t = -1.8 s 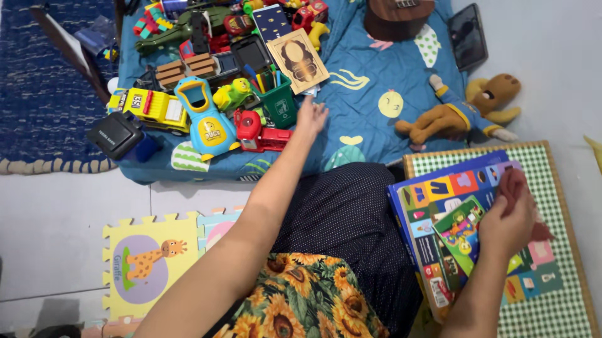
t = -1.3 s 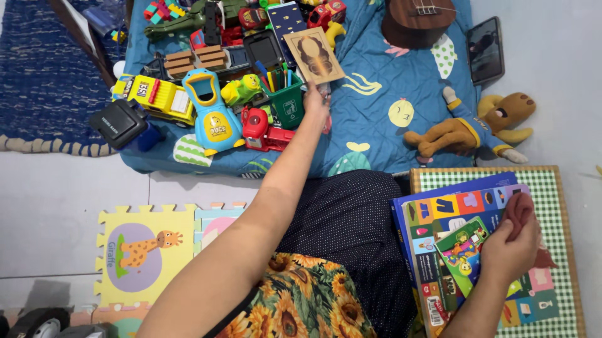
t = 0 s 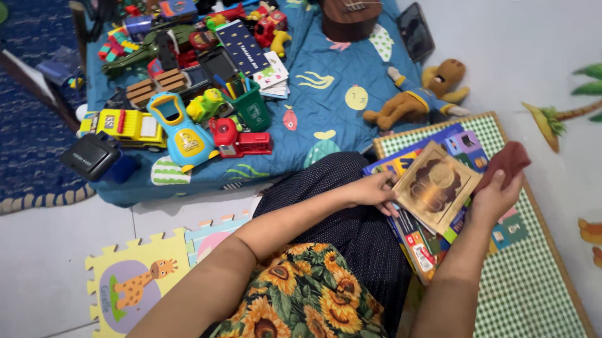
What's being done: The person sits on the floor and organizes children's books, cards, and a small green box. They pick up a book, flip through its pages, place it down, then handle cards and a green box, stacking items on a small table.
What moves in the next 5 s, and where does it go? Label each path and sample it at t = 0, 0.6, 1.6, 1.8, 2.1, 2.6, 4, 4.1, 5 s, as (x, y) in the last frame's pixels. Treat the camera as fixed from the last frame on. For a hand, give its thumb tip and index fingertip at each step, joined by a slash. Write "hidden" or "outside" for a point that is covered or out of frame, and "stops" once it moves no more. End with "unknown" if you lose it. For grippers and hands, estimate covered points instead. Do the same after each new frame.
tan and brown booklet: (435, 186) (443, 181) (426, 183) (415, 185) (425, 186) (438, 175) (461, 215) (436, 202) (448, 207)
reddish-brown cloth: (505, 165) (424, 202) (461, 182) (452, 179) (461, 173) (452, 207) (454, 209) (481, 211) (480, 233)
left hand: (397, 192)/(400, 186) (400, 189)/(399, 196) (400, 190)/(398, 193) (401, 189)/(399, 193) (402, 190)/(399, 194) (402, 191)/(397, 196) (409, 220)/(424, 212) stops
right hand: (498, 171)/(516, 160) (414, 211)/(416, 195) (438, 174)/(450, 156) (424, 174)/(432, 158) (436, 166)/(446, 150) (430, 202)/(445, 182) (435, 207)/(451, 190) (457, 206)/(479, 192) (463, 226)/(480, 215)

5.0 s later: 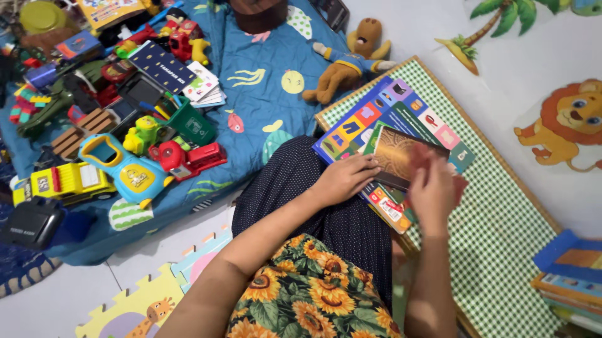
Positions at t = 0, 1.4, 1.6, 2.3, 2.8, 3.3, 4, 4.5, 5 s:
navy BCA passbook: (162, 67) (161, 71) (161, 70) (240, 45) (367, 144) (386, 154) (386, 154) (386, 154) (418, 143)
reddish-brown cloth: (435, 171) (413, 132) (414, 133) (417, 127) (425, 132) (434, 147) (412, 133) (406, 195) (481, 193)
left hand: (372, 181)/(379, 169) (158, 65)/(152, 71) (152, 62)/(151, 63) (240, 60)/(228, 38) (361, 143)/(363, 120) (384, 173)/(379, 128) (379, 192)/(379, 134) (375, 196)/(384, 138) (397, 159)/(413, 147)
right hand: (419, 169)/(430, 154) (412, 121)/(411, 108) (413, 124)/(412, 111) (410, 127)/(409, 110) (417, 127)/(425, 117) (430, 154)/(438, 135) (395, 134)/(407, 114) (403, 201)/(406, 180) (496, 201)/(511, 183)

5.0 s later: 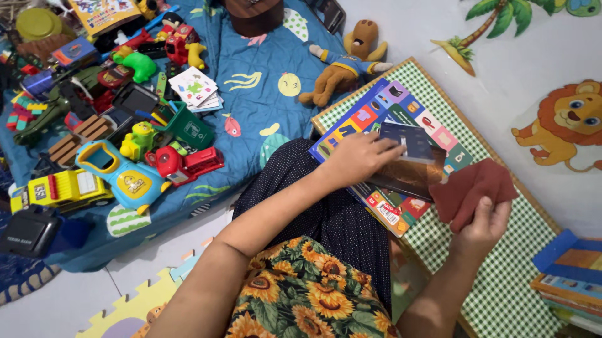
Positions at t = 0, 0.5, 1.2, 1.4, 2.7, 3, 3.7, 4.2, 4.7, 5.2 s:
navy BCA passbook: (406, 144) (403, 155) (379, 139) (386, 141) (409, 149) stops
light blue card booklet: hidden hidden hidden hidden (204, 112) (203, 111) (216, 109) (235, 136) (353, 139) (387, 145)
reddish-brown cloth: (472, 191) (461, 176) (398, 138) (420, 139) (414, 132) (409, 131) (410, 131) (412, 136) (438, 144) (411, 153)
left hand: (387, 159)/(403, 147) (374, 142)/(378, 143) (359, 150)/(366, 134) (360, 150)/(366, 134) (219, 112)/(212, 115) (203, 108)/(201, 109) (212, 106)/(221, 110) (238, 144)/(245, 142) (332, 150)/(336, 137) (373, 155)/(370, 147)
right hand: (487, 199)/(501, 180) (462, 179)/(480, 167) (384, 138)/(389, 122) (405, 136)/(409, 122) (408, 139)/(411, 125) (403, 138)/(407, 122) (405, 137)/(408, 121) (405, 140)/(409, 127) (430, 143)/(437, 131) (401, 150)/(405, 131)

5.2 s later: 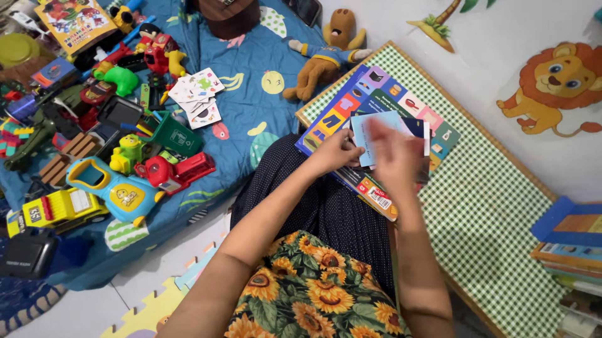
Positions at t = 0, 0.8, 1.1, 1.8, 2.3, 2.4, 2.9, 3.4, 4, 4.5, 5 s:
light blue card booklet: (374, 137) (380, 138) (386, 137) (387, 134) (390, 130) (391, 129) (376, 143) stops
stack of white picture cards: (197, 94) (197, 94) (197, 94) (197, 94) (197, 94) (197, 94) (197, 94) (194, 91) (198, 98) (206, 96) (228, 109)
reddish-brown cloth: (395, 144) (396, 176) (441, 198) (388, 154) (393, 147) (392, 146) (387, 113) (381, 108) stops
left hand: (360, 149)/(358, 141) (361, 149)/(359, 131) (367, 139)/(364, 128) (363, 171)/(370, 157) (362, 170)/(370, 155) (362, 172)/(370, 156) (306, 131)/(308, 125) (214, 103)/(184, 99) (203, 106)/(173, 109) (210, 111)/(197, 109) (222, 127)/(212, 120)
right hand: (385, 141)/(387, 122) (383, 185)/(378, 162) (448, 191)/(445, 172) (382, 157)/(385, 136) (375, 149)/(380, 127) (375, 147)/(379, 128) (381, 113)/(382, 100) (376, 111)/(378, 98) stops

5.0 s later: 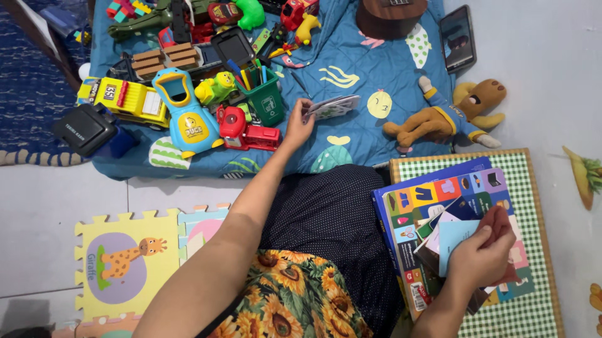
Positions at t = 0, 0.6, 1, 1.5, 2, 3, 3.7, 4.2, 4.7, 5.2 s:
stack of white picture cards: (334, 106) (343, 101) (343, 101) (363, 122) (483, 238) (514, 293) (505, 286) (488, 288) (466, 296) (452, 258)
reddish-brown cloth: (497, 230) (497, 228) (498, 228) (515, 254) (542, 309) (542, 309) (542, 309) (542, 309) (542, 309) (530, 273)
left hand: (314, 114)/(310, 103) (332, 109)/(324, 88) (334, 109)/(327, 102) (350, 139)/(356, 126) (442, 232)/(446, 196) (479, 273)/(494, 249) (477, 267)/(489, 248) (466, 271)/(483, 239) (459, 255)/(469, 263) (445, 218)/(471, 243)
right hand: (489, 228)/(501, 217) (491, 228)/(501, 216) (490, 227)/(505, 219) (505, 258)/(517, 244) (497, 259)/(529, 245) (495, 284)/(546, 294) (489, 278)/(542, 283) (434, 283)/(541, 289) (426, 301)/(505, 273) (521, 259)/(550, 259)

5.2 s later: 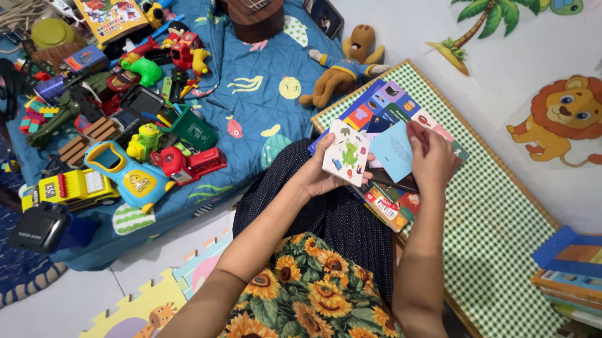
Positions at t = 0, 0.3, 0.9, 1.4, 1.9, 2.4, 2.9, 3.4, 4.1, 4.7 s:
stack of white picture cards: (346, 153) (347, 147) (330, 135) (339, 144) (359, 147) (363, 156) (358, 167) (404, 129) (404, 157) (404, 157)
reddish-brown cloth: (425, 143) (440, 138) (352, 170) (355, 167) (378, 177) (380, 205) (395, 167) (413, 202) (459, 207) hidden
small green bin with pens: (193, 130) (193, 130) (193, 130) (193, 130) (193, 130) (193, 130) (193, 130) (193, 130) (193, 130) (182, 136)
left hand: (329, 131)/(366, 142) (336, 131)/(363, 135) (334, 136)/(333, 111) (345, 141)/(343, 114) (351, 146)/(344, 119) (367, 178)/(372, 115) (378, 185)/(377, 134) (415, 155)/(405, 99) (363, 129)/(349, 99) (187, 129)/(146, 136)
right hand: (415, 138)/(433, 126) (430, 139)/(440, 124) (349, 157)/(350, 141) (355, 153)/(361, 136) (370, 163)/(387, 145) (389, 166)/(381, 154) (382, 158)/(392, 146) (417, 184)/(416, 176) (480, 189)/(478, 182) unknown

